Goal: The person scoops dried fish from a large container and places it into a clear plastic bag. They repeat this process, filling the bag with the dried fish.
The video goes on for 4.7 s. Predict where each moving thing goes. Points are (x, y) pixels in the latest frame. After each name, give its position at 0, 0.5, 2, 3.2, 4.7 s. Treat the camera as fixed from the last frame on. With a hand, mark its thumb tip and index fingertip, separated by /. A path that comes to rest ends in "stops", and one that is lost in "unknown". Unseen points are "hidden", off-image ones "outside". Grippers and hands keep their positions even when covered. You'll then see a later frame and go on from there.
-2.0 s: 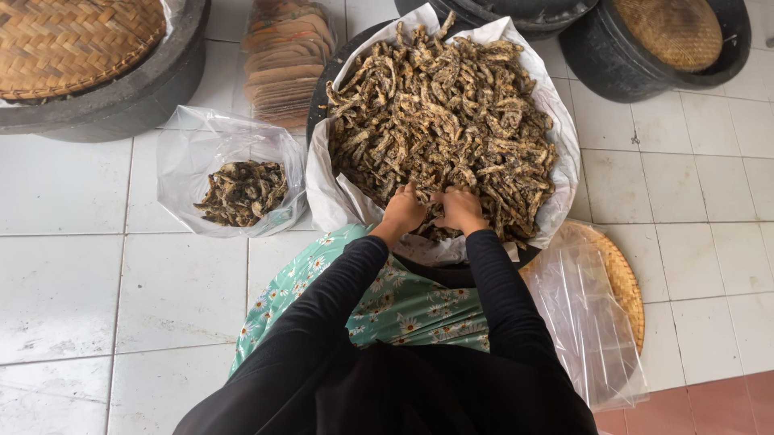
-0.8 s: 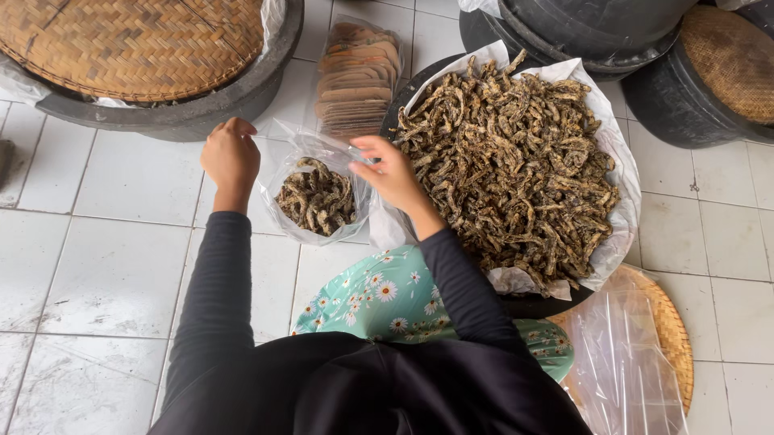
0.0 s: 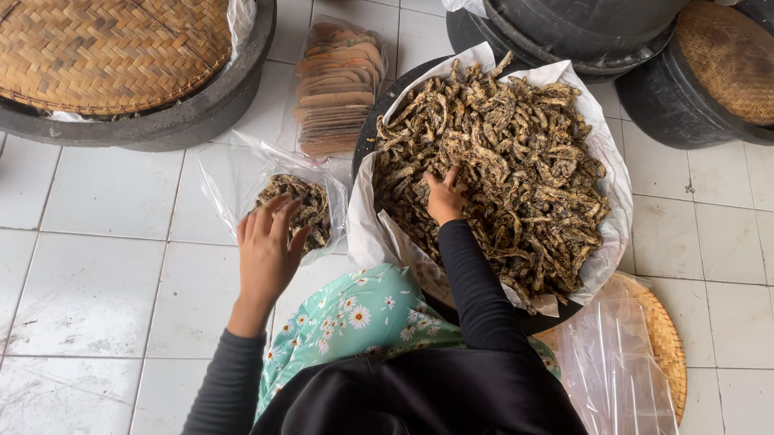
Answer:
left hand: (307, 229)/(296, 203) (274, 238)/(260, 217) (238, 246)/(205, 214) (376, 241)/(372, 232) (336, 249)/(327, 219)
right hand: (434, 208)/(427, 173) (422, 217)/(427, 186) (340, 174)/(339, 152) (473, 130)/(496, 104) (473, 160)/(481, 129)

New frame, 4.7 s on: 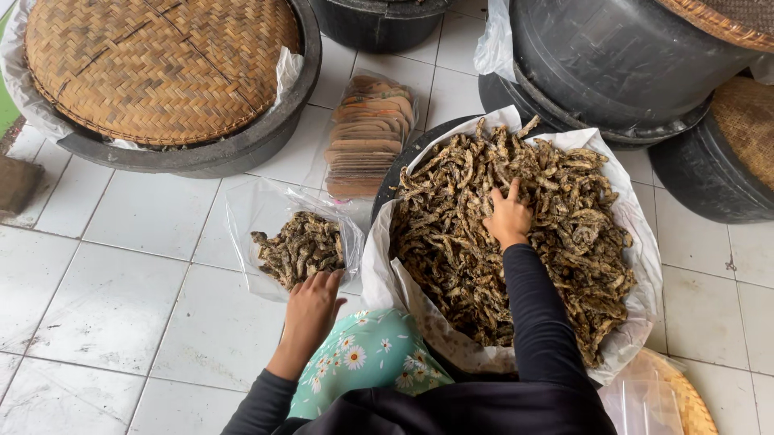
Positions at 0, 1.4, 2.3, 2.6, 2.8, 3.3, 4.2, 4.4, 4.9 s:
clear plastic bag of dried fish: (296, 239) (296, 239) (296, 239) (296, 239) (296, 239) (296, 239) (286, 241) (291, 259) (280, 243)
handful of dried fish: hidden hidden hidden hidden hidden (549, 212) (462, 152) (294, 196) hidden
left hand: (345, 300)/(339, 270) (244, 223)/(199, 187) (184, 235)/(169, 213) (162, 252)/(152, 236) (169, 253)/(159, 238) (167, 253)/(160, 241) (239, 226)/(218, 210) (238, 217)/(227, 204) (239, 217)/(205, 218)
right hand: (488, 223)/(496, 194) (362, 219)/(369, 191) (491, 239)/(527, 195) (498, 234)/(534, 194) (495, 225)/(530, 193) (510, 227)/(532, 202) (460, 182)/(466, 157) (310, 228)/(299, 190) (328, 219)/(360, 213)

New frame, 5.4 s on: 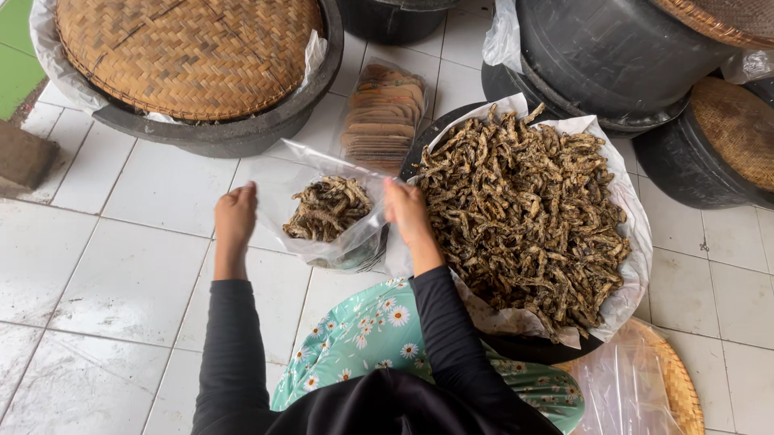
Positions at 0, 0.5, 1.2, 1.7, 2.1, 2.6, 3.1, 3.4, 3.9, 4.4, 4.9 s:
clear plastic bag of dried fish: (327, 210) (343, 212) (349, 235) (353, 223) (348, 213) (348, 213) (348, 213) (348, 213) (348, 213) (340, 211) (336, 216)
handful of dried fish: hidden hidden hidden hidden hidden (567, 256) (570, 253) (571, 255) (574, 266) (544, 163) (336, 206)
left hand: (253, 185)/(260, 201) (261, 191)/(271, 215) (283, 197)/(289, 217) (293, 192)/(290, 215) (350, 240)/(323, 216) (374, 256)/(374, 239) (294, 366)/(303, 346) (321, 348)/(309, 348) (301, 256)/(302, 243) (306, 231)/(292, 195) (310, 235)/(285, 190)
right hand: (391, 184)/(396, 206) (418, 188)/(419, 208) (406, 190)/(413, 209) (427, 186)/(414, 212) (553, 236)/(591, 240) (524, 261)/(555, 250) (530, 265)/(560, 239) (533, 269)/(560, 246) (572, 251)/(593, 241) (542, 180)/(554, 136) (343, 234)/(322, 188)

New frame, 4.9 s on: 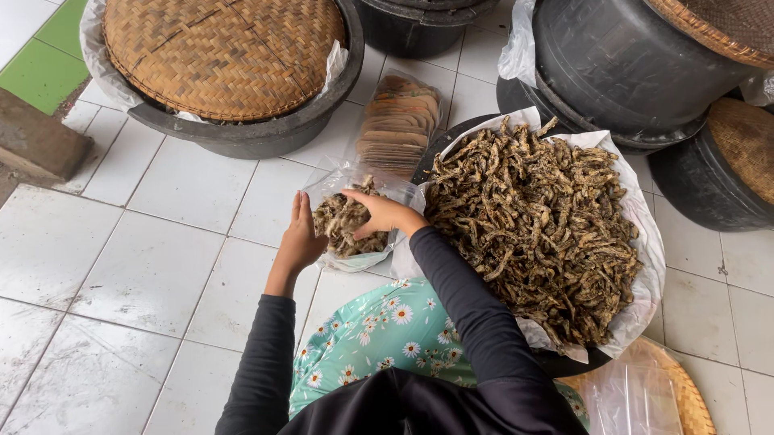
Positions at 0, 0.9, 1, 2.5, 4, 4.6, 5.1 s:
left hand: (322, 238)/(301, 192) (406, 323)/(426, 279) (443, 318)/(445, 280) (446, 311)/(449, 287) (322, 236)/(306, 190) (383, 249)/(368, 211) (449, 298)/(452, 271)
right hand: (355, 238)/(336, 192) (554, 286)/(566, 293) (544, 286)/(559, 290) (518, 319)/(536, 290) (350, 224)/(348, 184) (483, 243)/(517, 228) (461, 282)/(482, 249)

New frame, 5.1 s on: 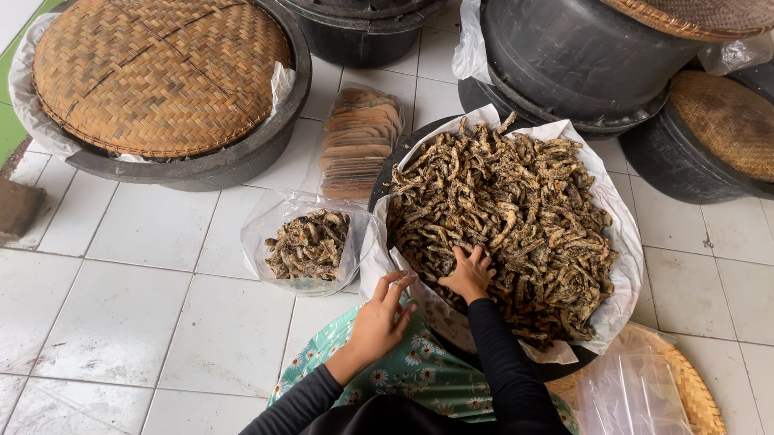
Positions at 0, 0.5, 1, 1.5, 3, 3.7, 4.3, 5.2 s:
handful of dried fish: hidden hidden (476, 251) (522, 237) hidden hidden hidden hidden
handful of dried fish: hidden hidden hidden hidden hidden (462, 213) (494, 200) (310, 230)
left hand: (412, 309)/(412, 281) (412, 318)/(415, 301) (384, 308)/(388, 291) (264, 221)/(265, 204) (354, 272)/(356, 258) (355, 260)/(355, 258) (265, 239)/(257, 219) (268, 248)/(264, 208)
right hand: (436, 284)/(454, 248) (447, 281)/(455, 247) (464, 267)/(459, 252) (519, 222)/(528, 216) (425, 247)/(434, 196) (443, 240)/(443, 211) (502, 193)/(504, 176) (282, 254)/(294, 217)

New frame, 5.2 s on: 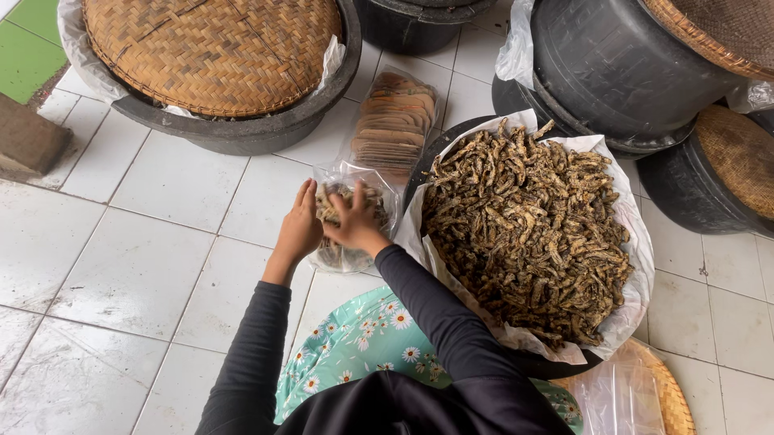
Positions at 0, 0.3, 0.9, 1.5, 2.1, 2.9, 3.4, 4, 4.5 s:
clear plastic bag of dried fish: (351, 220) (352, 220) (346, 219) (361, 206) (339, 210) stops
left hand: (308, 220)/(310, 180) (291, 231)/(299, 184) (298, 169)/(294, 164) (317, 196)/(320, 209) (277, 198)/(285, 218) (275, 210)/(257, 208) (366, 241)/(364, 225) (377, 245)/(376, 233) (344, 238)/(340, 220)
right hand: (318, 228)/(332, 193) (359, 226)/(366, 198) (402, 209)/(425, 217) (421, 183)/(417, 205) (403, 190)/(409, 213) (462, 260)/(484, 231) (466, 279)/(455, 253) (464, 282)/(449, 254) (465, 279)/(447, 254)

